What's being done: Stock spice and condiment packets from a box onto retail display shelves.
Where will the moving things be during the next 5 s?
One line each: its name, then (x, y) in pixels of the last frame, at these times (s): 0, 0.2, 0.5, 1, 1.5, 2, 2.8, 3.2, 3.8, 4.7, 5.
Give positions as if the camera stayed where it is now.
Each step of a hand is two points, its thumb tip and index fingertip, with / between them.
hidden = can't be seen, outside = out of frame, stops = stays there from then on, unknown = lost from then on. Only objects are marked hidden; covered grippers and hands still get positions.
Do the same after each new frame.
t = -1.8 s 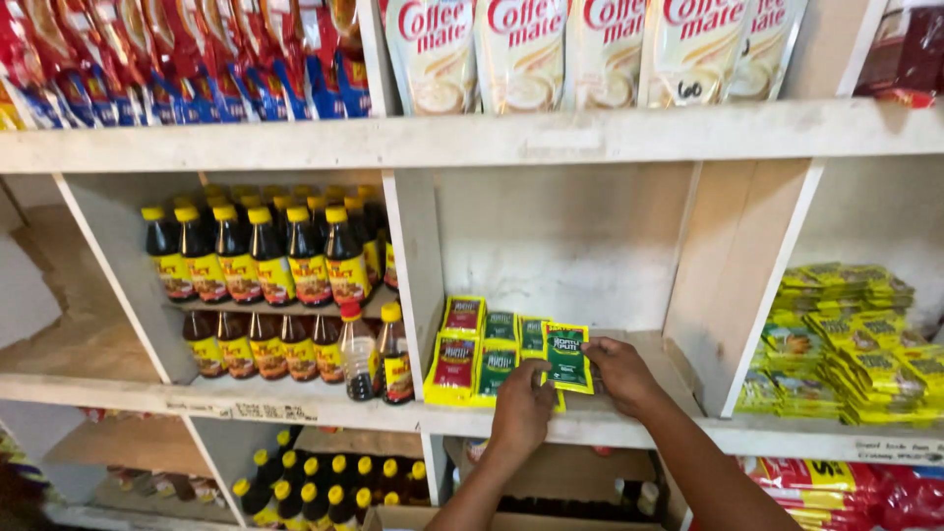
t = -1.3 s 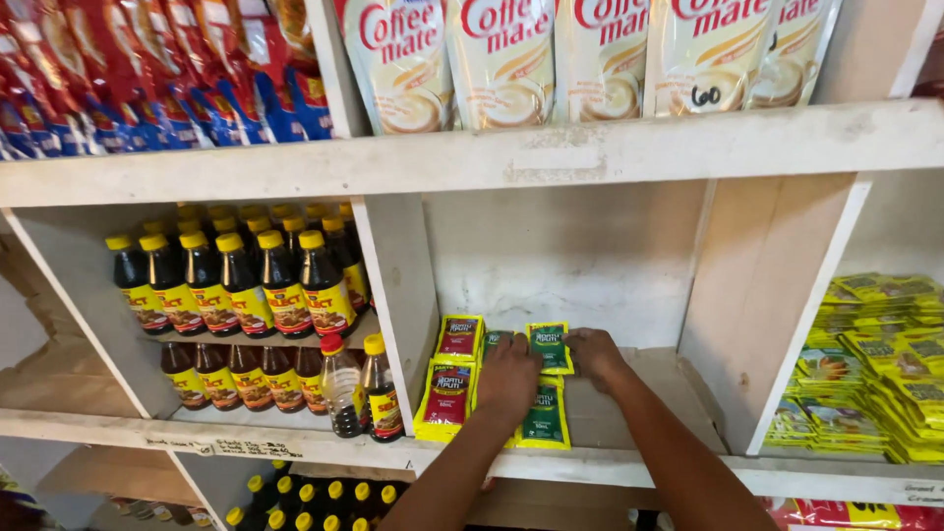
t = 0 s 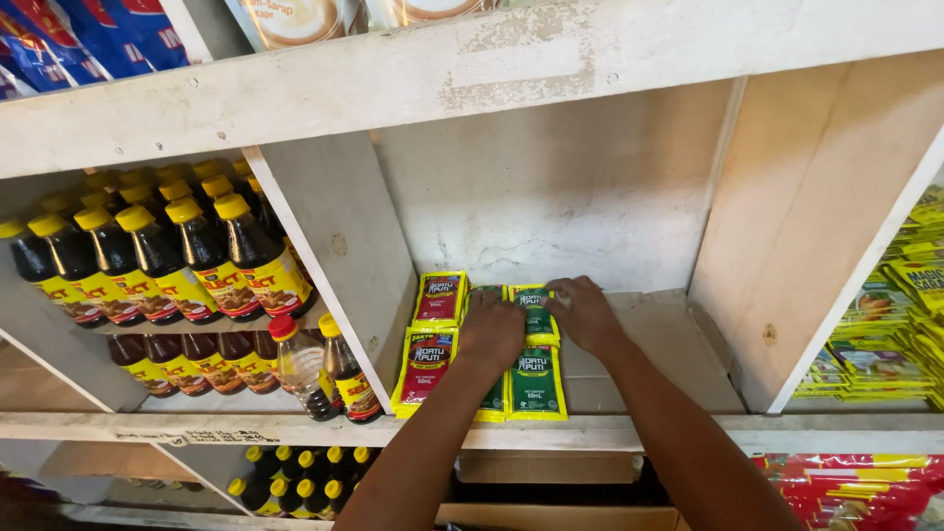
left hand: (517, 322)/(512, 317) (516, 321)/(510, 319) (517, 319)/(513, 317) (527, 342)/(529, 320) outside outside outside outside outside outside outside
right hand: (546, 302)/(553, 295) (539, 306)/(537, 293) (538, 306)/(536, 293) (549, 296)/(543, 282) outside outside outside outside outside outside outside

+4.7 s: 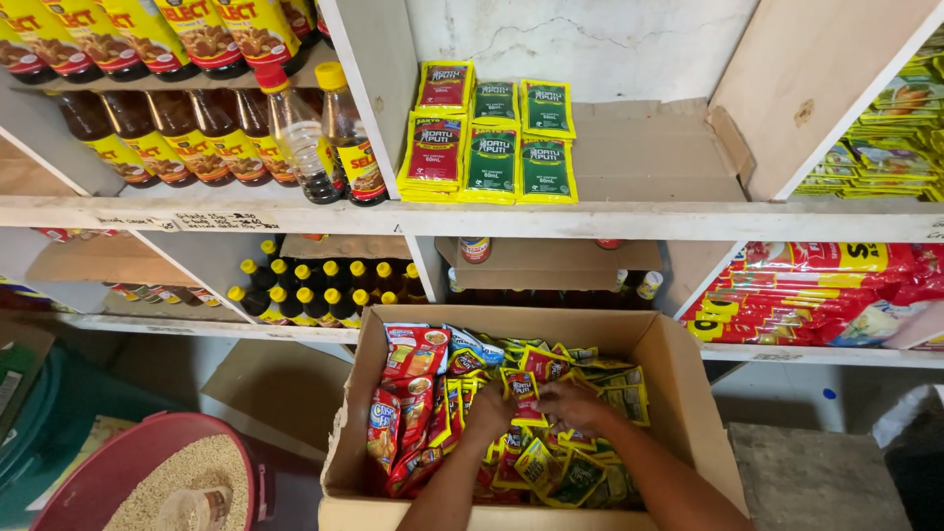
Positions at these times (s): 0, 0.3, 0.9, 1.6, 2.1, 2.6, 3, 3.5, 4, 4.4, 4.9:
red Datu Puti sachet: (524, 397) (535, 408) (530, 415) stops
left hand: (517, 393)/(510, 386) (520, 404)/(506, 394) (505, 401)/(492, 404) (504, 392)/(489, 380) (505, 393)/(489, 381) (503, 391)/(488, 380) (504, 394)/(487, 383) (492, 378)/(489, 376) (499, 386)/(492, 380) (492, 385)/(488, 382) (521, 413)/(514, 407)
right hand: (534, 404)/(534, 398) (540, 405)/(552, 410) (582, 151)/(589, 134) (575, 120)/(569, 125) (577, 123)/(571, 129) (577, 115)/(572, 128) (612, 96)/(599, 101) (528, 394)/(533, 397) (541, 391)/(545, 393) (542, 390)/(548, 393) (530, 409)/(531, 398)

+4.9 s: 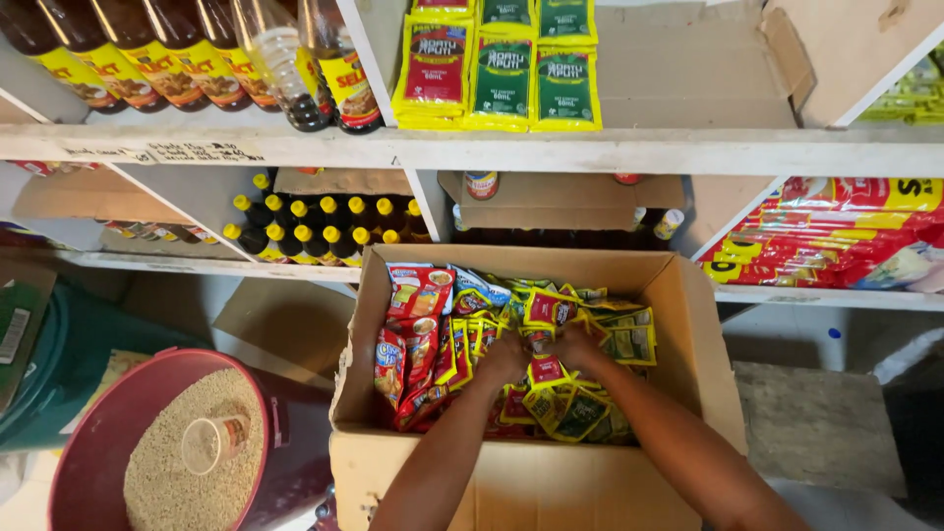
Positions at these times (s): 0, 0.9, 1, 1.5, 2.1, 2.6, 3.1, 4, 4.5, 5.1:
red Datu Puti sachet: (543, 358) (568, 325) (573, 326) (630, 276) (654, 25) (612, 56) (602, 51) (604, 65) stops
left hand: (529, 352)/(521, 346) (543, 309)/(543, 325) (549, 309)/(547, 324) (609, 303)/(603, 306) (641, 94)/(648, 64) (664, 136)/(656, 121) (664, 138)/(654, 126) (671, 141)/(663, 130) (676, 139)/(668, 131) (684, 132)/(671, 131)
right hand: (538, 348)/(539, 337) (575, 294)/(575, 305) (583, 291)/(578, 302) (645, 214)/(631, 231) outside/(660, 9) (631, 15)/outside (601, 62)/(602, 34) (608, 66)/(609, 36) (591, 88)/(593, 46) (591, 87)/(596, 44)

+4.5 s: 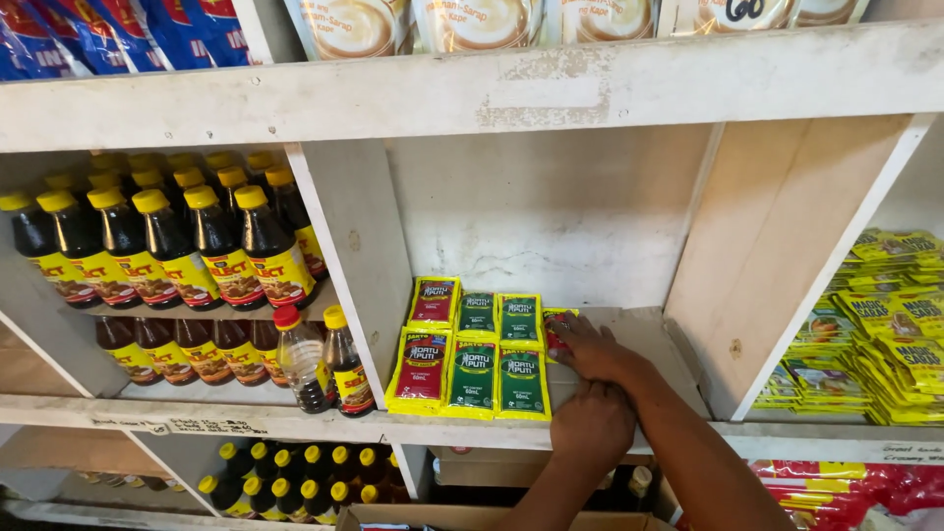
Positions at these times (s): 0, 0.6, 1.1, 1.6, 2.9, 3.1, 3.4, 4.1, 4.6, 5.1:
red Datu Puti sachet: hidden hidden hidden hidden outside outside outside outside (583, 529) (612, 394)
left hand: (621, 409)/(615, 399) (626, 405)/(617, 402) (511, 486)/(511, 478) outside outside outside outside outside outside (601, 431)/(604, 449)
right hand: (551, 354)/(549, 321) (551, 353)/(551, 319) (554, 520)/outside outside outside outside outside outside (598, 479)/(593, 494) (633, 351)/(619, 367)

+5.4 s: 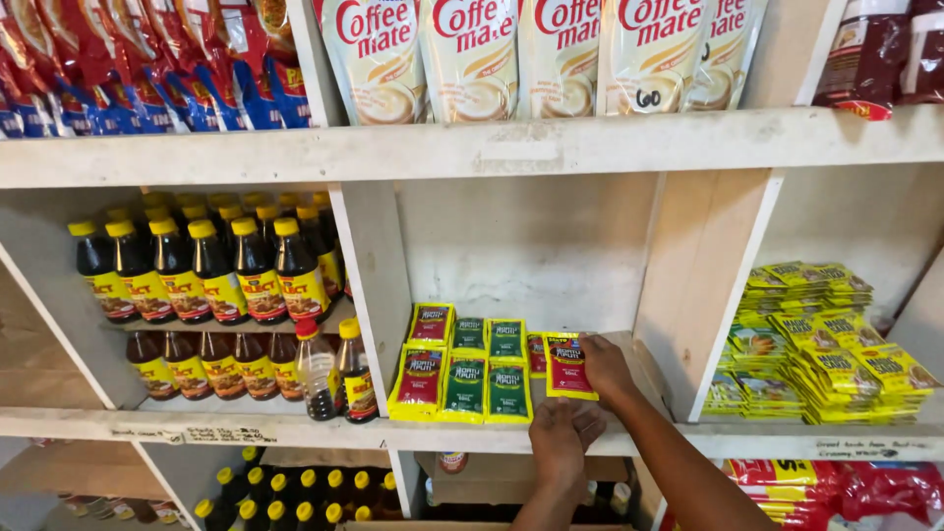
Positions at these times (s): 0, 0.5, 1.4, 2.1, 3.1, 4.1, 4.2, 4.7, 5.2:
red Datu Puti sachet: (569, 366) (550, 355) (539, 361) stops
left hand: (563, 398)/(574, 403) (587, 399)/(588, 391) (587, 407)/(584, 392) (595, 405)/(590, 391) outside outside outside outside outside
right hand: (582, 334)/(578, 347) (561, 325)/(562, 339) (540, 360)/(532, 345) (541, 364)/(536, 346) outside outside outside outside outside

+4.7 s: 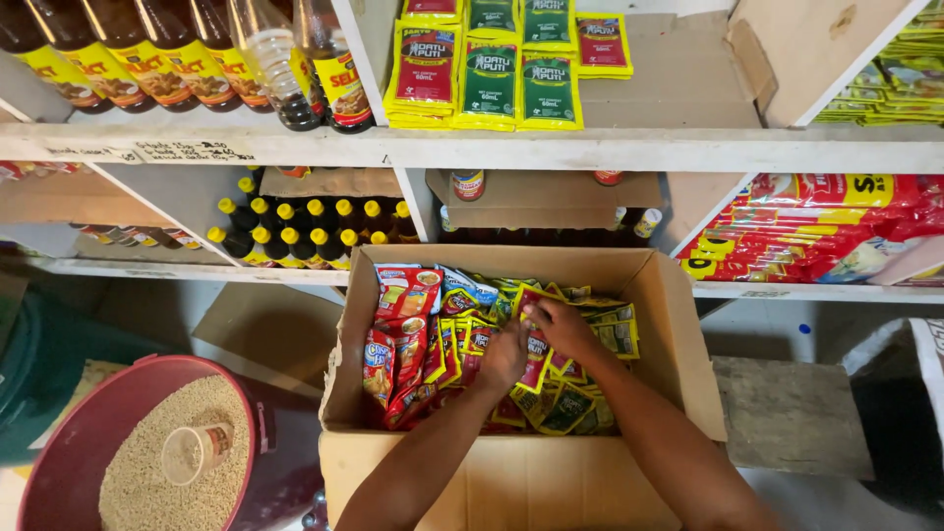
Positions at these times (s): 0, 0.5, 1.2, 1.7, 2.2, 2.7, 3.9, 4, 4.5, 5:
red Datu Puti sachet: (533, 358) (536, 348) (541, 332) (556, 315) (596, 272) (656, 133) (592, 66) (591, 67) (584, 73) (584, 75)
left hand: (527, 321)/(524, 322) (540, 332)/(527, 329) (550, 350)/(551, 329) (540, 319)/(544, 324) (577, 291)/(587, 286) (628, 154)/(637, 143) (635, 98)/(625, 68) (633, 104)/(621, 69) (634, 108)/(615, 65) (637, 119)/(615, 80)
right hand: (525, 310)/(533, 317) (534, 302)/(546, 309) (558, 282)/(553, 294) (574, 289)/(574, 287) (623, 233)/(612, 238) (693, 73)/(661, 98) (601, 28)/(623, 30) (601, 29)/(630, 26) (584, 62)/(577, 54) (585, 63)/(575, 52)

